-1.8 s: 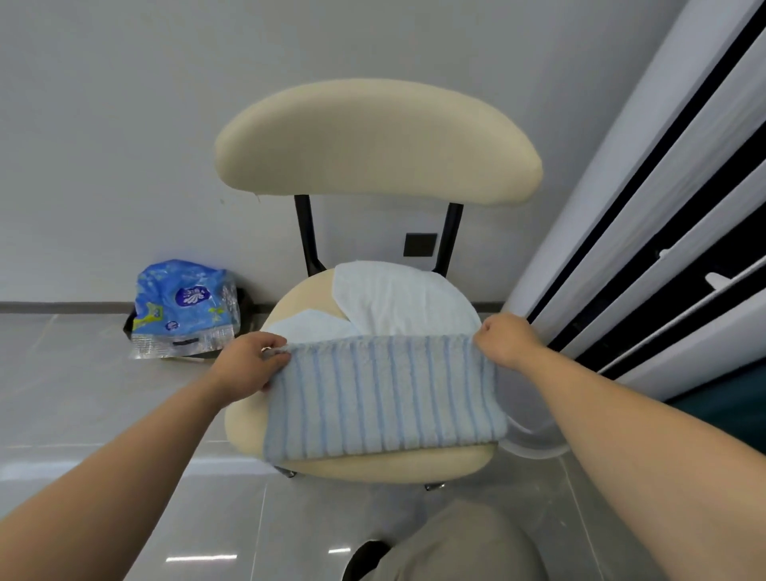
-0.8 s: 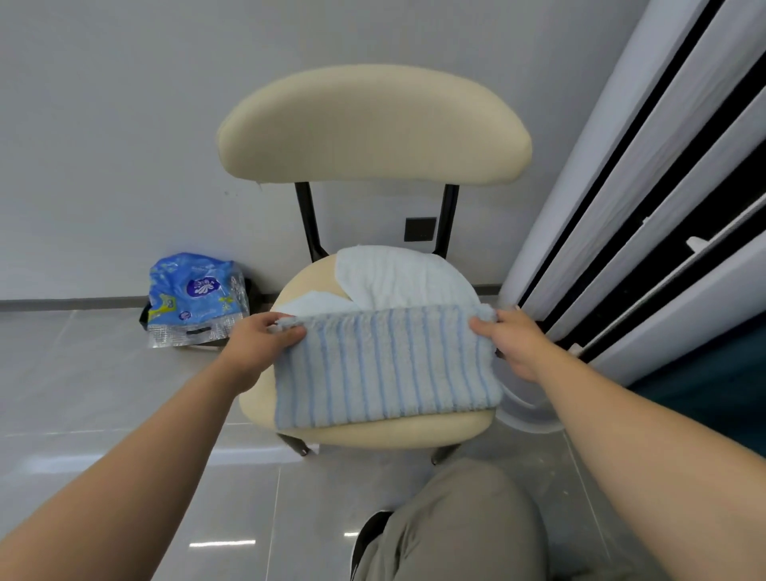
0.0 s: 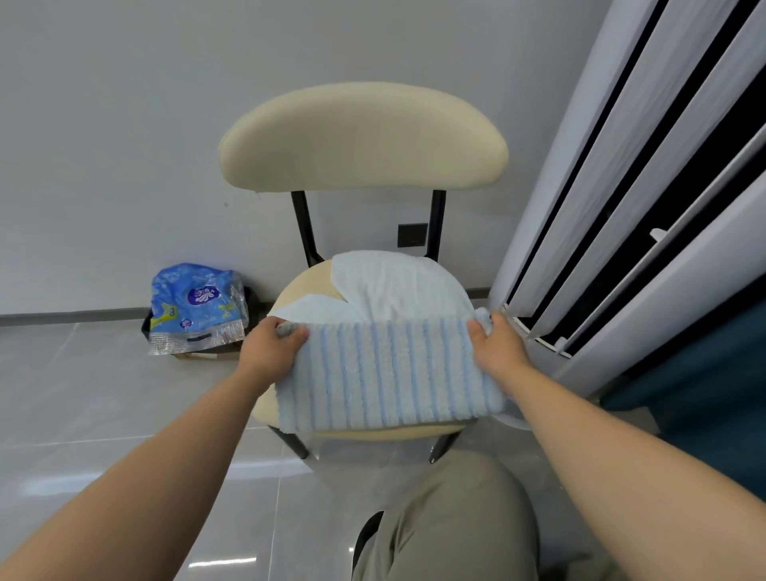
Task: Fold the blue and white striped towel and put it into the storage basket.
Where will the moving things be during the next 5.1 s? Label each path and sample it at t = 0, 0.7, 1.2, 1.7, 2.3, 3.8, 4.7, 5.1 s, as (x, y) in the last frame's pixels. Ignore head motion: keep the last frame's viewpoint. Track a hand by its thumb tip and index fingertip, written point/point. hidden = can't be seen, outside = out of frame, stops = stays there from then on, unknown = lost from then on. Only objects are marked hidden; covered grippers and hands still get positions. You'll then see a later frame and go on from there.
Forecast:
blue and white striped towel: (385, 374) (415, 368) (372, 362) (378, 354) (351, 366) (366, 388) outside outside
left hand: (307, 327)/(290, 331) (426, 385)/(405, 344) (422, 379)/(407, 340) (313, 364)/(313, 368) (324, 363)/(301, 348) (363, 362)/(369, 338) outside unknown
right hand: (472, 317)/(476, 323) (489, 314)/(497, 332) (426, 324)/(433, 322) (332, 359)/(344, 354) (350, 360)/(356, 337) (387, 373)/(407, 363) outside outside

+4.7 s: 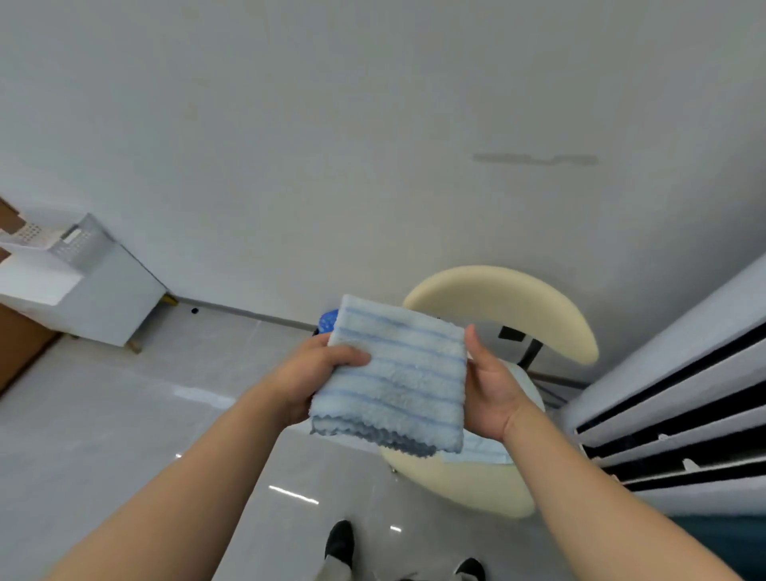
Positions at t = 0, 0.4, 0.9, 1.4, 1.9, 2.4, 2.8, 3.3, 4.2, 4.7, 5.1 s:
blue and white striped towel: (395, 377) (267, 364) (135, 337) outside outside outside outside (38, 233) (77, 268) (77, 268) (83, 275)
left hand: (365, 364)/(374, 352) (176, 354)/(193, 348) (2, 332)/(24, 336) outside outside outside outside outside (44, 225)/(54, 227) (46, 228)/(52, 233) (58, 235)/(61, 238)
right hand: (455, 325)/(409, 345) (233, 357)/(237, 356) (61, 316)/(82, 323) outside outside outside outside outside (17, 247)/(33, 253) (15, 245)/(24, 246) (36, 250)/(44, 256)

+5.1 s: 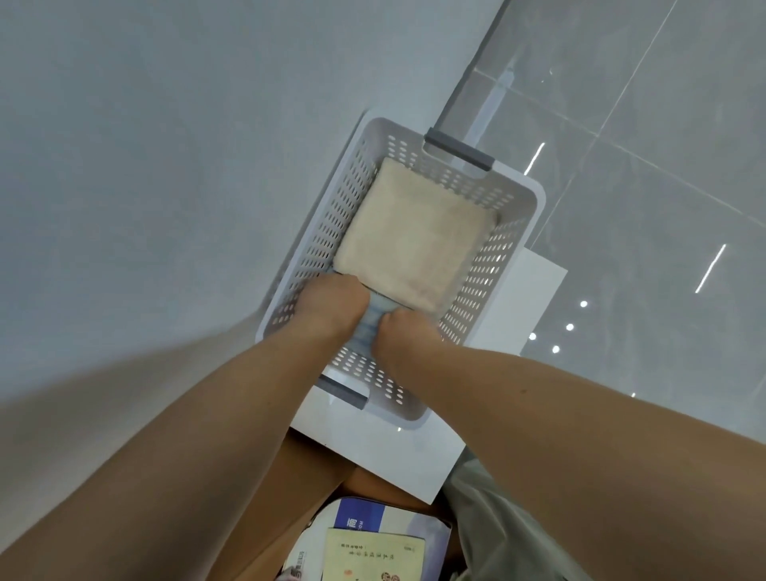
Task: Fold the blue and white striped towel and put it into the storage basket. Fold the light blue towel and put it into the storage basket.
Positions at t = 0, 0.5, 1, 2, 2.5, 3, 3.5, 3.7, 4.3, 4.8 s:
left hand: (337, 299)/(338, 302) (319, 316)/(326, 309) (391, 349)/(399, 345) unknown
right hand: (391, 340)/(392, 336) (405, 388)/(403, 377) (629, 312)/(659, 344) unknown

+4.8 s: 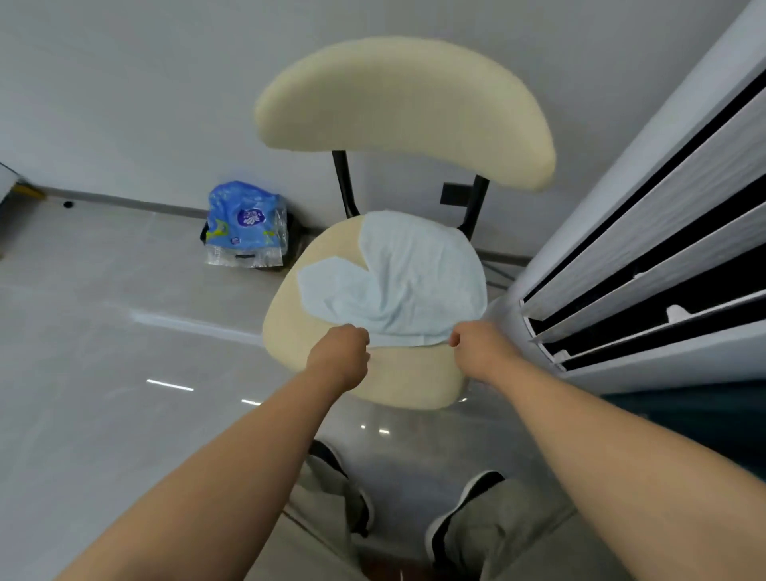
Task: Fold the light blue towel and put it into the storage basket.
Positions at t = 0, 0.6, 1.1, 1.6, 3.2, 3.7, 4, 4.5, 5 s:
light blue towel: (401, 283) (406, 288) (374, 267) (358, 247) (434, 212) (404, 243) (427, 271) (385, 265) (351, 301)
left hand: (364, 347)/(361, 341) (349, 342)/(363, 329) (366, 262)/(388, 248) (371, 226)/(335, 214) (320, 273)/(326, 269) (391, 315)/(359, 242) (418, 342)/(377, 326) (350, 256)/(353, 260) (334, 224)/(335, 241)
right hand: (467, 347)/(450, 344) (431, 377)/(433, 343) (362, 321)/(397, 266) (408, 263)/(421, 246) (548, 181)/(528, 162) (511, 148)/(500, 163) unknown

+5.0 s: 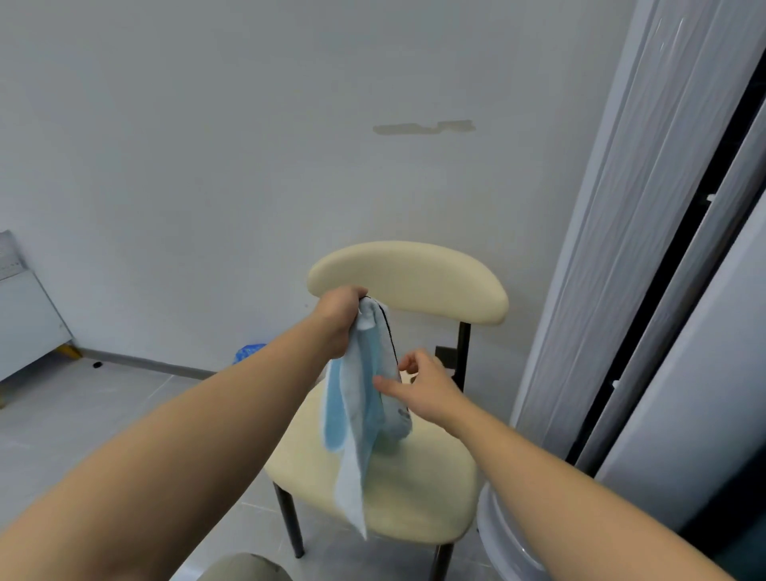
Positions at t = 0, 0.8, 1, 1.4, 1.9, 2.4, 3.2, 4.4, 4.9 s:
light blue towel: (363, 395) (379, 374) (380, 374) (370, 376) (374, 395) (391, 383) (399, 405) (401, 387) (391, 405)
left hand: (367, 296)/(368, 302) (377, 286)/(395, 294) (374, 282)/(390, 293) (369, 283)/(374, 294) (368, 302)/(364, 287) (389, 296)/(386, 273) (406, 346)/(411, 321) (365, 325)/(352, 336) (355, 312)/(350, 321)
right hand: (376, 379)/(399, 373) (414, 376)/(423, 372) (436, 374)/(432, 376) (432, 344)/(432, 354) (445, 360)/(429, 358) (378, 356)/(408, 376) (406, 340)/(408, 345) (481, 327)/(474, 336) (449, 335)/(450, 325)

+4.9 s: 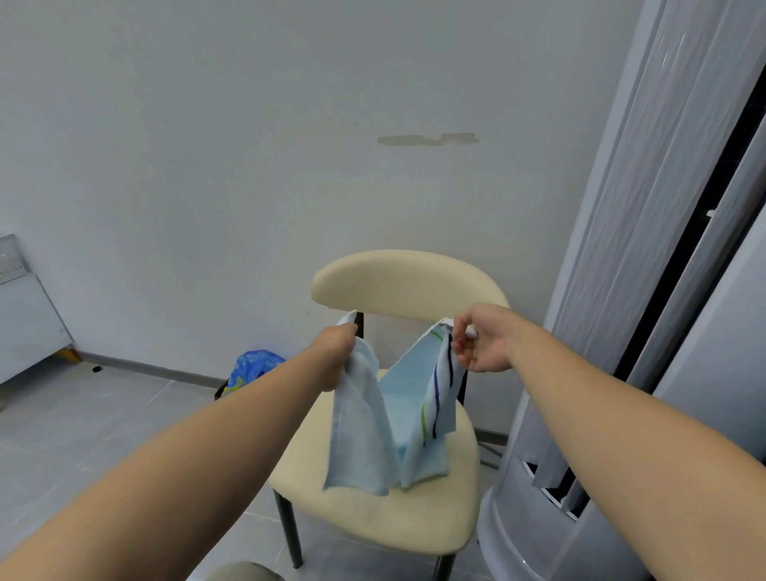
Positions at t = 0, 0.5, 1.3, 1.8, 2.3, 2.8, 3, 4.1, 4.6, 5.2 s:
light blue towel: (395, 413) (395, 412) (398, 414) (393, 415) (398, 416) (399, 417) (399, 415) (361, 372) (350, 367) (358, 369)
left hand: (360, 320)/(354, 328) (351, 337)/(347, 339) (363, 320)/(361, 330) (376, 314)/(374, 306) (399, 314)/(387, 304) (398, 337)/(395, 309) (391, 313)/(397, 298) (334, 257)/(353, 241) (341, 248)/(367, 241) (335, 238)/(356, 234)
right hand: (453, 344)/(454, 334) (436, 330)/(449, 345) (429, 320)/(440, 322) (416, 340)/(399, 335) (392, 322)/(405, 323) (389, 317)/(410, 327) (391, 322)/(412, 334) (454, 427)/(441, 427) (420, 382)/(420, 346) (411, 430)/(420, 428)

